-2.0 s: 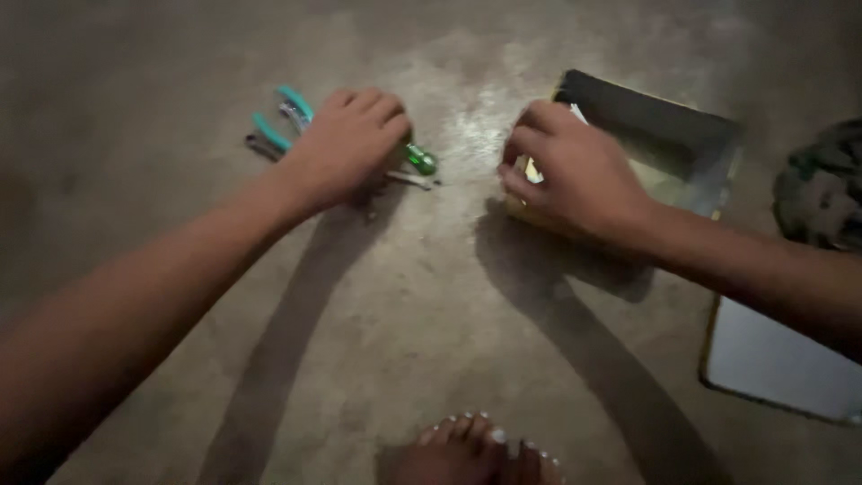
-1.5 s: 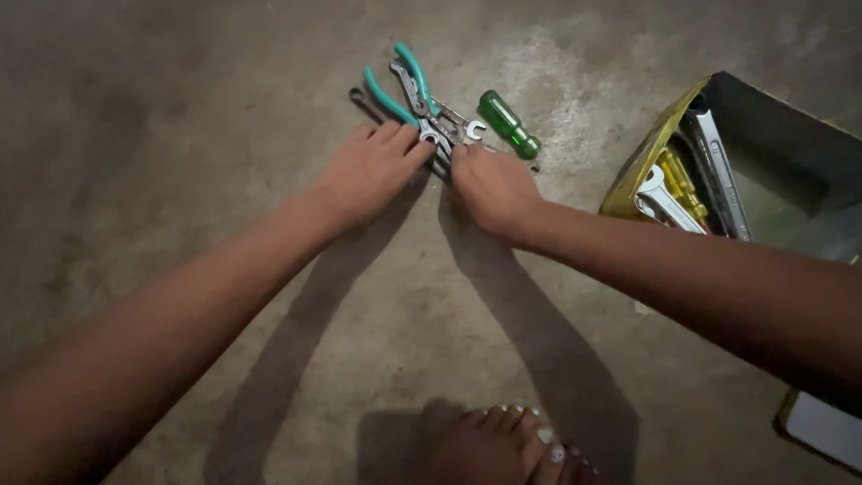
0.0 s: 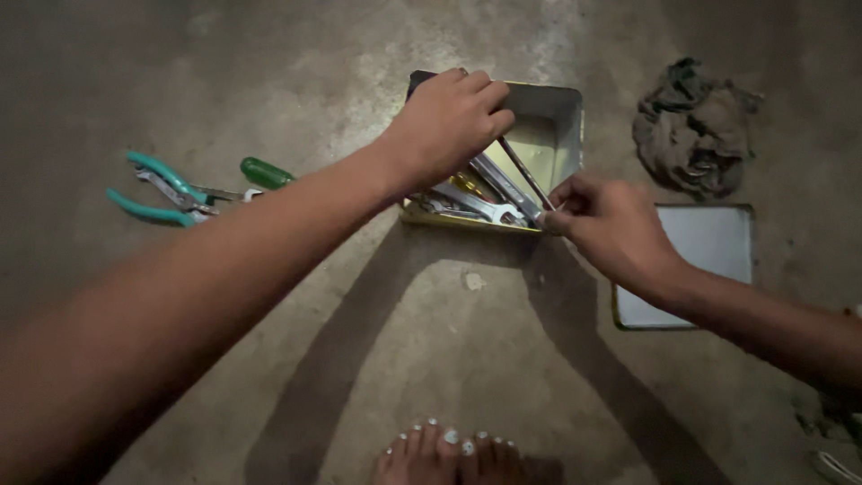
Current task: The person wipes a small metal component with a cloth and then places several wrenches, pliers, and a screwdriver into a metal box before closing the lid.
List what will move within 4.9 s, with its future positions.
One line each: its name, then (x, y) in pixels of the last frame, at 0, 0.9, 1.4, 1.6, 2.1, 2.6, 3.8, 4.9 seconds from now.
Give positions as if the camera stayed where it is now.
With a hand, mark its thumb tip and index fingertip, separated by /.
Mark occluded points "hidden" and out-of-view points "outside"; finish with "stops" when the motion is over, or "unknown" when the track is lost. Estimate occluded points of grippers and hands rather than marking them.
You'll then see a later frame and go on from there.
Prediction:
long dark ring wrench: (517, 163) (433, 146) stops
medium silver open-end wrench: (170, 191) (170, 191) (170, 191) (150, 193) (242, 223) (482, 177) (370, 202) (370, 202)
teal-handled pliers: (175, 202) (175, 202) (175, 202) (175, 202) (175, 202) (175, 202) (195, 199) (224, 238)
left hand: (480, 137)/(487, 129) (285, 162)/(272, 146) (169, 260)/(158, 225) (171, 258)/(163, 224) (231, 223)/(231, 203) (436, 135)/(440, 126) (171, 221)/(171, 204) (189, 282)/(187, 223)
right hand: (546, 222)/(555, 210) (397, 210)/(408, 200) (214, 234)/(223, 204) (198, 228)/(210, 195) (293, 215)/(310, 228) (553, 176)/(542, 193) (258, 244)/(257, 220) (306, 254)/(306, 226)

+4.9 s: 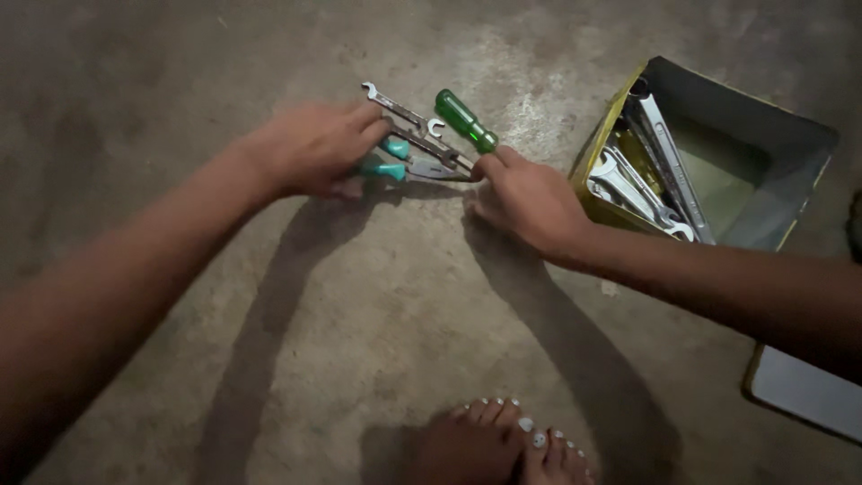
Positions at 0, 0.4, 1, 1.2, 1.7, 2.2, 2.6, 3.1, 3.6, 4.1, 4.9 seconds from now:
teal-handled pliers: (400, 159) (546, 141) (700, 192) (696, 198) (681, 188) (665, 179) stops
small dull steel wrench: (454, 155) (454, 155) (454, 155) (454, 155) (454, 155) (452, 143) (480, 186) (661, 146) (666, 186) (679, 176) (679, 176)
small dark steel wrench: (420, 143) (420, 143) (420, 143) (420, 143) (420, 143) (436, 156) (427, 182) (522, 201) (555, 228) (558, 226) (614, 210)
left hand: (356, 189)/(379, 133) (487, 157)/(529, 101) (653, 180)/(702, 155) (657, 175)/(698, 159) (447, 94)/(465, 58) (397, 155)/(403, 140) (394, 181)/(401, 163) (502, 190)/(504, 179) (546, 209)/(553, 204) (540, 206)/(544, 201) (594, 207)/(596, 183)
right hand: (471, 202)/(478, 175) (651, 222)/(666, 186) (760, 234)/(751, 229) (749, 228)/(741, 220) (620, 199)/(616, 179) (478, 165)/(494, 150) (508, 202)/(514, 196) (700, 167)/(696, 176) (717, 193)/(708, 201) (596, 243)/(598, 225) (648, 243)/(645, 243)

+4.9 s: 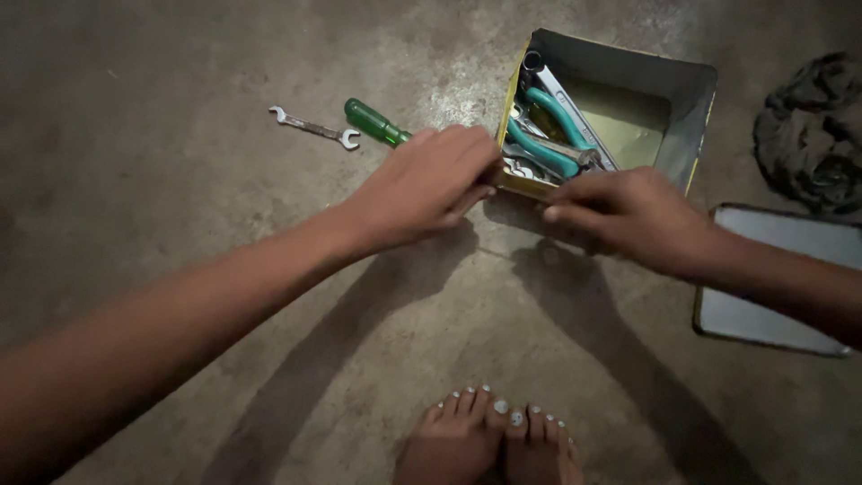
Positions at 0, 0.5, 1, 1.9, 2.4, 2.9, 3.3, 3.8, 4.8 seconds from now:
small dark steel wrench: (520, 191) hidden hidden (533, 134) (533, 134) (533, 134) hidden hidden hidden
small shiny double open-end wrench: (314, 128) (314, 128) (326, 148) (344, 179) (367, 193) (381, 208) (550, 109) (526, 135) hidden
green screwdriver handle: (377, 124) (377, 124) (377, 124) (377, 124) (377, 124) (377, 124) (377, 124) (377, 124) (418, 128)
left hand: (489, 196)/(484, 172) (553, 106)/(547, 83) (360, 140)/(352, 125) (326, 189)/(322, 176) (350, 207)/(346, 182) (374, 222)/(372, 188) (523, 112)/(526, 79) (484, 96)/(482, 68) (398, 141)/(414, 116)
right hand: (552, 218)/(553, 217) (633, 139)/(633, 143) (479, 139)/(483, 135) (387, 200)/(379, 188) (382, 210)/(387, 177) (401, 212)/(402, 194) (578, 121)/(578, 122) (582, 132)/(591, 141) (436, 179)/(429, 152)

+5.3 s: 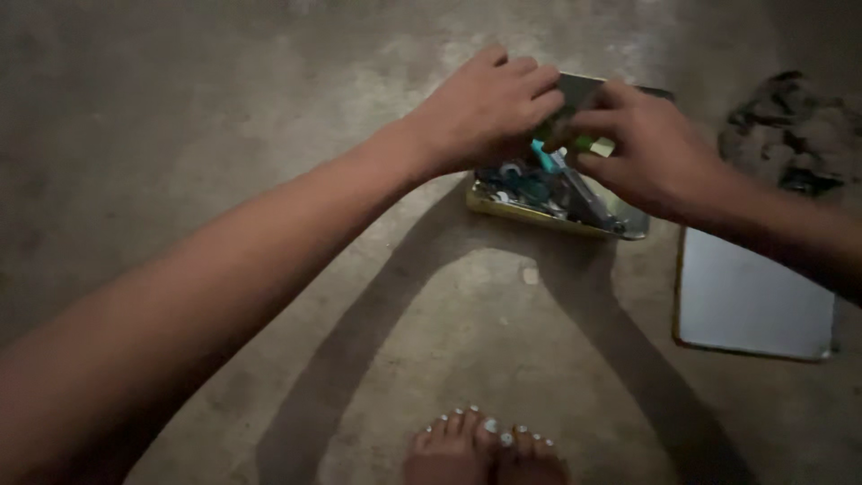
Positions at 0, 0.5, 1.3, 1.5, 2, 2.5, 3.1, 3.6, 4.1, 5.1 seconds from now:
green screwdriver handle: (566, 137) (539, 169) (534, 164) (534, 164) (534, 164) hidden hidden hidden hidden hidden
yellow tin lid with grey underside: (754, 294) (754, 294) (756, 291) (756, 290) outside (621, 170) (587, 148) (588, 141) stops
left hand: (531, 133)/(538, 108) (528, 162)/(540, 135) (672, 288)/(678, 277) (695, 312)/(696, 303) (768, 272)/(826, 261) (527, 96)/(520, 100) (518, 101)/(496, 98) (525, 70)/(513, 54) (518, 75)/(504, 44) (526, 66)/(502, 42)
right hand: (579, 162)/(561, 144) (604, 167)/(603, 136) (759, 301)/(785, 274) (783, 309)/(845, 296) outside (726, 141)/(731, 112) (662, 107)/(685, 86) (645, 104)/(677, 72) (627, 88)/(653, 64) (650, 92)/(679, 67)

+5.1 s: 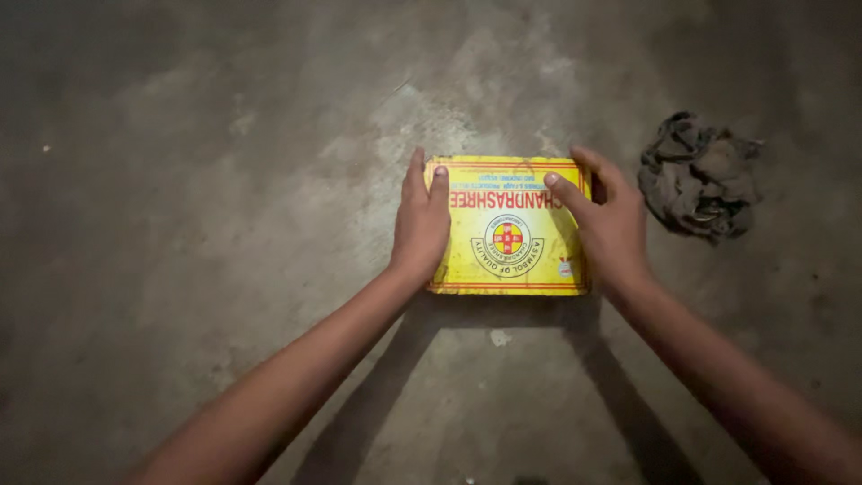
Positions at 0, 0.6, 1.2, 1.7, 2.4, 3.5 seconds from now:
left hand: (441, 171)/(419, 148) (441, 171)/(425, 147) (441, 166)/(429, 152) (441, 161)/(435, 161) (484, 203)/(474, 157) (479, 205)/(474, 158)
right hand: (551, 180)/(573, 152) (536, 193)/(576, 153) (501, 199)/(558, 150) (463, 211)/(512, 153) (485, 204)/(508, 157) (485, 206)/(506, 160)

